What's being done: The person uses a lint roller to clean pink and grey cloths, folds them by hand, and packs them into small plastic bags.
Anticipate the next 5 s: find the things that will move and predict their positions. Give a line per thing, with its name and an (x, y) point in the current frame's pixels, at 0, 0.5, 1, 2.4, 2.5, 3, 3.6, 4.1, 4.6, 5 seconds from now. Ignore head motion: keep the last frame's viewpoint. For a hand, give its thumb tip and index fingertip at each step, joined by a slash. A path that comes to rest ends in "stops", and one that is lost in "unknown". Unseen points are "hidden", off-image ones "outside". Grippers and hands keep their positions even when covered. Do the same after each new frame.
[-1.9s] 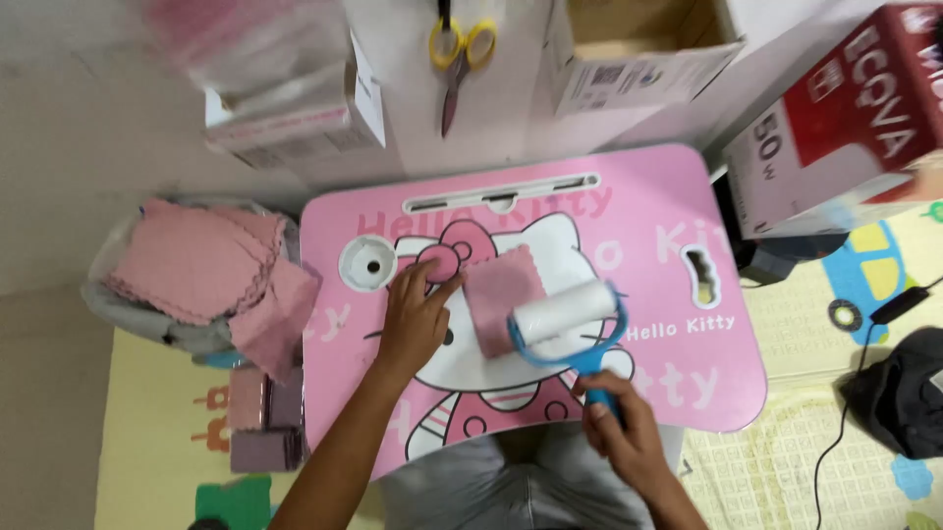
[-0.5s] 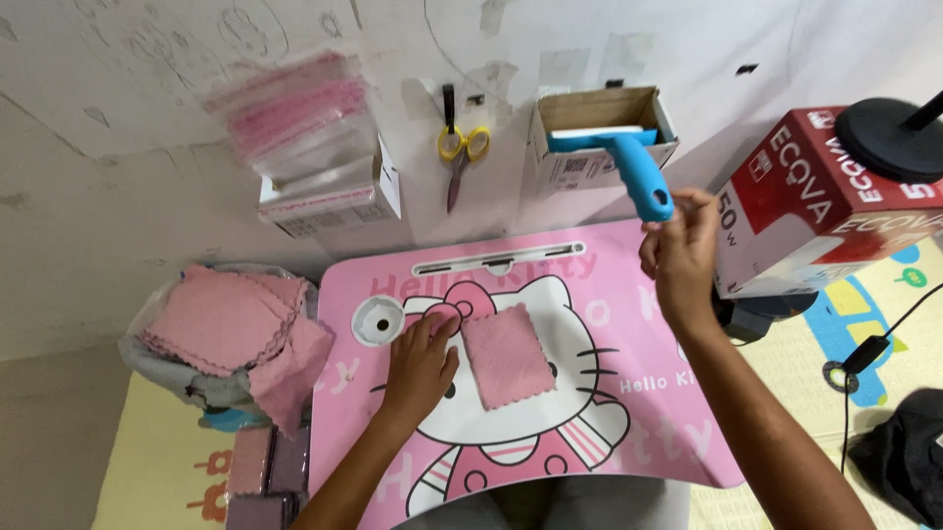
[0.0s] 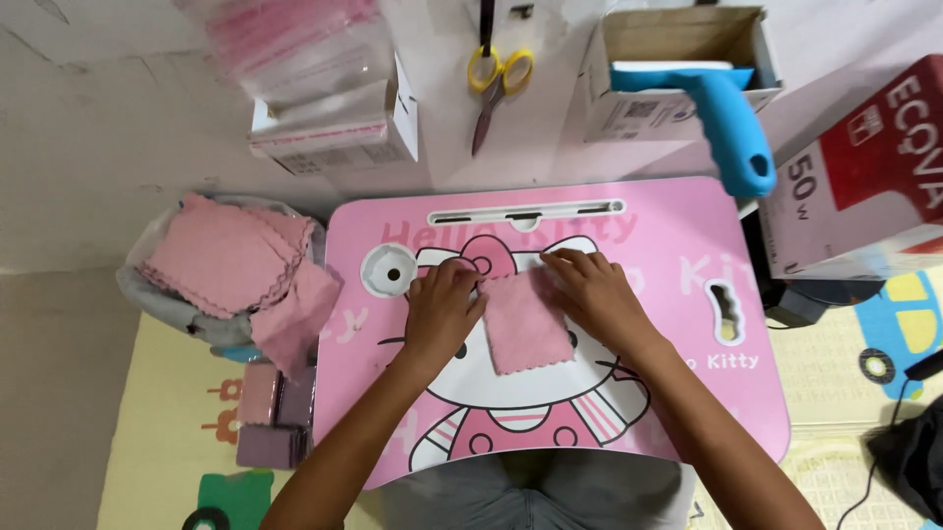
blue lint roller: (704, 100) (704, 100) (704, 100) (704, 100) (704, 100) (704, 100) (704, 100) (704, 100) (704, 100) (710, 76)
pink scalloped cloth: (526, 321) (516, 322) (509, 314) (517, 338) (516, 338) (516, 333) (512, 327) (509, 323) stops
left hand: (485, 294)/(479, 279) (480, 299)/(484, 280) (479, 292)/(487, 279) (477, 355)/(489, 350) (478, 357)/(490, 351) (481, 366)/(489, 356) (469, 324)/(479, 312) (463, 305)/(488, 284) (497, 339)/(484, 284) (499, 337)/(488, 282)
right hand: (560, 295)/(539, 258) (534, 293)/(534, 274) (546, 290)/(544, 276) (562, 360)/(555, 357) (560, 361)/(552, 356) (567, 361)/(564, 355) (535, 387)/(524, 379) (511, 386)/(498, 374) (728, 209)/(731, 170) (751, 74)/(732, 24)

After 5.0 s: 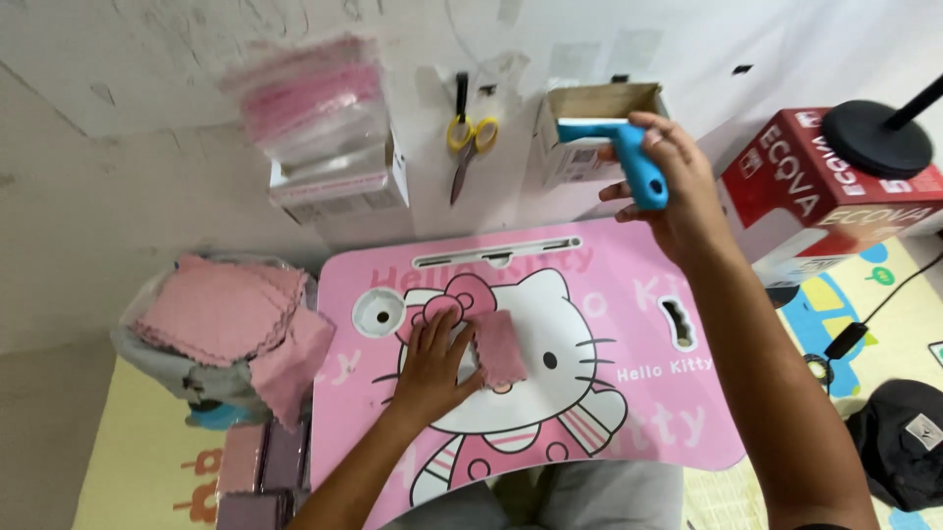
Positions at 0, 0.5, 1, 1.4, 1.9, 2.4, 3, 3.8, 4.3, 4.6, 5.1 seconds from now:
blue lint roller: (622, 147) (630, 230) (554, 386) (523, 328) (552, 379) (499, 340) (550, 394) (542, 392) (496, 349) (513, 356) (534, 371)
left hand: (483, 373)/(469, 324) (485, 375)/(476, 327) (481, 384)/(467, 327) (482, 388)/(465, 332) stops
right hand: (647, 145)/(631, 115) (685, 307)/(677, 269) (583, 439)/(572, 415) (544, 370)/(536, 348) (594, 421)/(579, 404) (549, 352)/(527, 347) (588, 442)/(577, 424) (570, 442)/(560, 424) (548, 362)/(526, 358) (565, 375)/(544, 366) (563, 416)/(552, 398)

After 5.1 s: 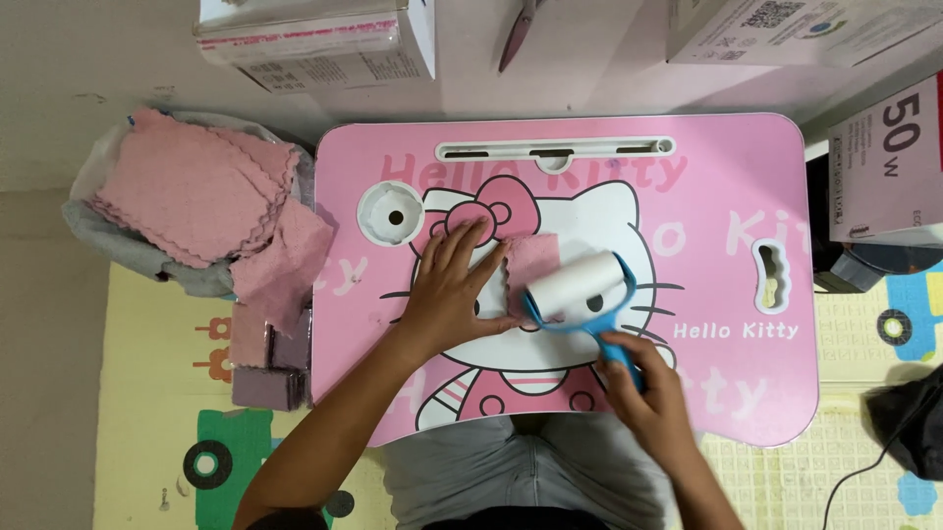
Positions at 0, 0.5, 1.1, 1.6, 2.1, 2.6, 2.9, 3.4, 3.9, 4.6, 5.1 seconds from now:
blue lint roller: (584, 302) (567, 257) (556, 276) (587, 303) (560, 257) (585, 317) (555, 283) (571, 288) (561, 279) (593, 330) (662, 313)
pink scalloped cloth: (530, 265) (530, 265) (530, 265) (530, 265) (530, 265) (530, 265) (530, 265) (530, 265) (530, 265) (530, 265) (615, 296)
left hand: (518, 318)/(505, 239) (518, 321)/(504, 244) (520, 322)/(505, 242) (516, 321)/(502, 239) (513, 320)/(500, 242) (517, 318)/(502, 239) (512, 322)/(508, 241) (515, 322)/(508, 239) (515, 320)/(508, 240) (520, 320)/(511, 239) (522, 285)/(570, 258)
right hand: (610, 366)/(600, 340) (589, 321)/(579, 291) (608, 326)/(588, 304) (633, 363)/(618, 341) (575, 322)/(570, 291) (627, 382)/(612, 355) (617, 317)/(593, 302) (635, 330)/(609, 311) (589, 337)/(577, 309) (623, 397)/(611, 371) (677, 393)/(678, 365)

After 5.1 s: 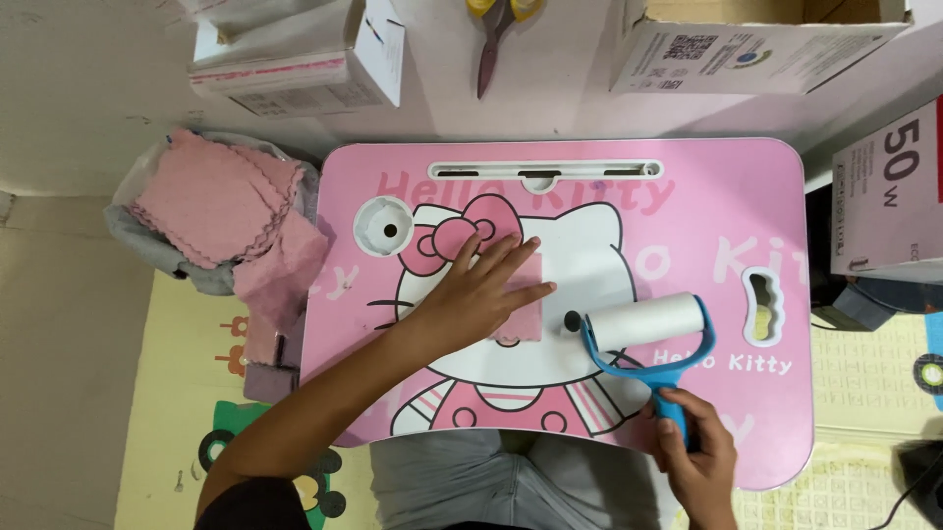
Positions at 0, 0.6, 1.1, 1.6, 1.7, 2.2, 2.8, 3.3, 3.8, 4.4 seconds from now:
blue lint roller: (650, 339) (646, 332) (663, 329) (557, 350) (548, 340) (526, 302) (514, 298) (559, 323) (542, 303) (571, 353)
pink scalloped cloth: (519, 306) (517, 317) (507, 307) (497, 312) stops
left hand: (505, 302)/(549, 277) (517, 285)/(531, 279) (472, 298)/(484, 295) (467, 311)/(480, 281) (470, 314)/(481, 280) (472, 311)/(478, 266) (472, 316)/(476, 266) (463, 318)/(487, 282) (462, 316)/(470, 266) (461, 318)/(487, 280)
right hand: (660, 421)/(664, 393) (659, 413)/(661, 385) (676, 405)/(682, 377) (591, 423)/(584, 401) (581, 409)/(575, 386) (579, 358)/(561, 333) (579, 337)/(557, 324) (619, 382)/(600, 355) (564, 366)/(563, 336) (619, 422)/(605, 398)

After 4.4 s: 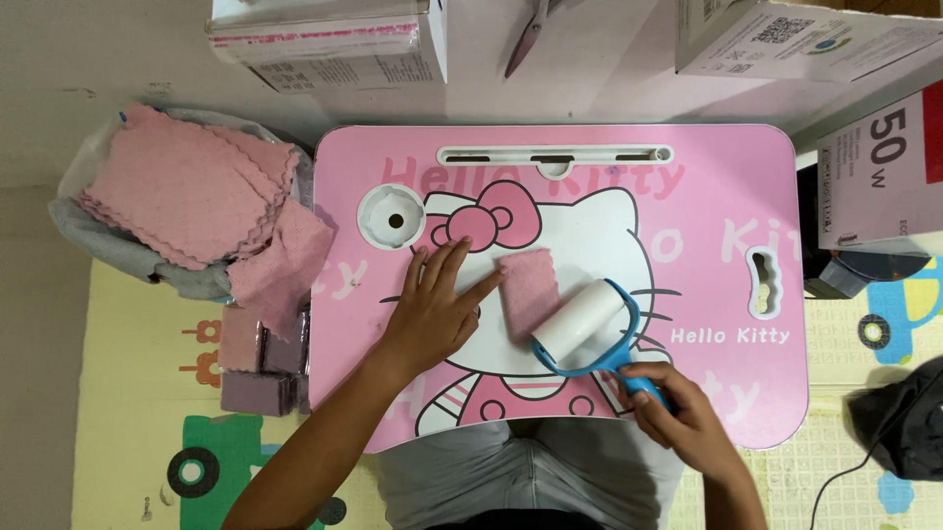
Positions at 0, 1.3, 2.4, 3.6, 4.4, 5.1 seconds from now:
blue lint roller: (592, 334) (563, 289) (718, 300) outside stops
left hand: (471, 306)/(500, 265) (471, 302)/(488, 252) (472, 302)/(493, 263) (458, 260)/(464, 222) outside outside
right hand: (636, 397)/(620, 375) (587, 349)/(579, 325) (742, 407)/(746, 363) (857, 127)/(846, 111) (582, 214)/(576, 191) (582, 209)/(575, 192)

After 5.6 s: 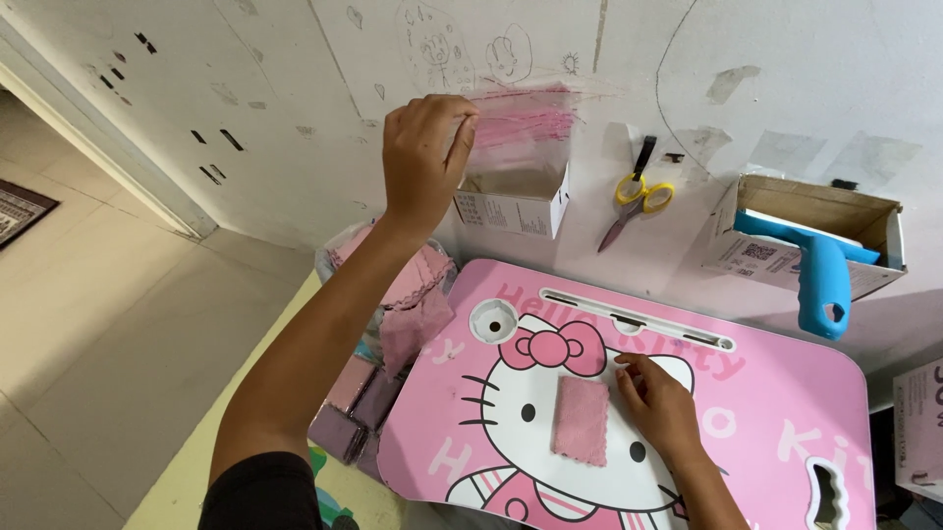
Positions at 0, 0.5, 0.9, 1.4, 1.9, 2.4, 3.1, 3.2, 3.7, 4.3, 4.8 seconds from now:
pink scalloped cloth: (581, 420) (581, 420) (581, 420) (581, 420) (581, 420) (567, 424) (635, 405) (617, 407) (585, 397) (590, 400) (584, 405)
small clear plastic bag: (498, 130) (528, 243) (564, 348) (542, 405) (533, 394) (519, 400) (536, 410) (537, 411) (534, 433) (539, 431) (541, 435)
left hand: (473, 118)/(475, 114) (521, 239)/(519, 230) (538, 332)/(550, 319) (544, 375)/(556, 349) (524, 370)/(529, 368) (512, 369)/(515, 371) (524, 388)/(527, 381) (530, 393)/(532, 386) (543, 413)/(544, 405) stops
right hand: (621, 377)/(619, 363) (621, 374)/(623, 359) (619, 382)/(618, 365) (556, 410)/(576, 366) (613, 379)/(577, 377) (573, 425)/(585, 387) (642, 413)/(683, 383) (627, 415)/(659, 385) (592, 407)/(611, 378) (601, 406)/(619, 390) (596, 411)/(612, 400)

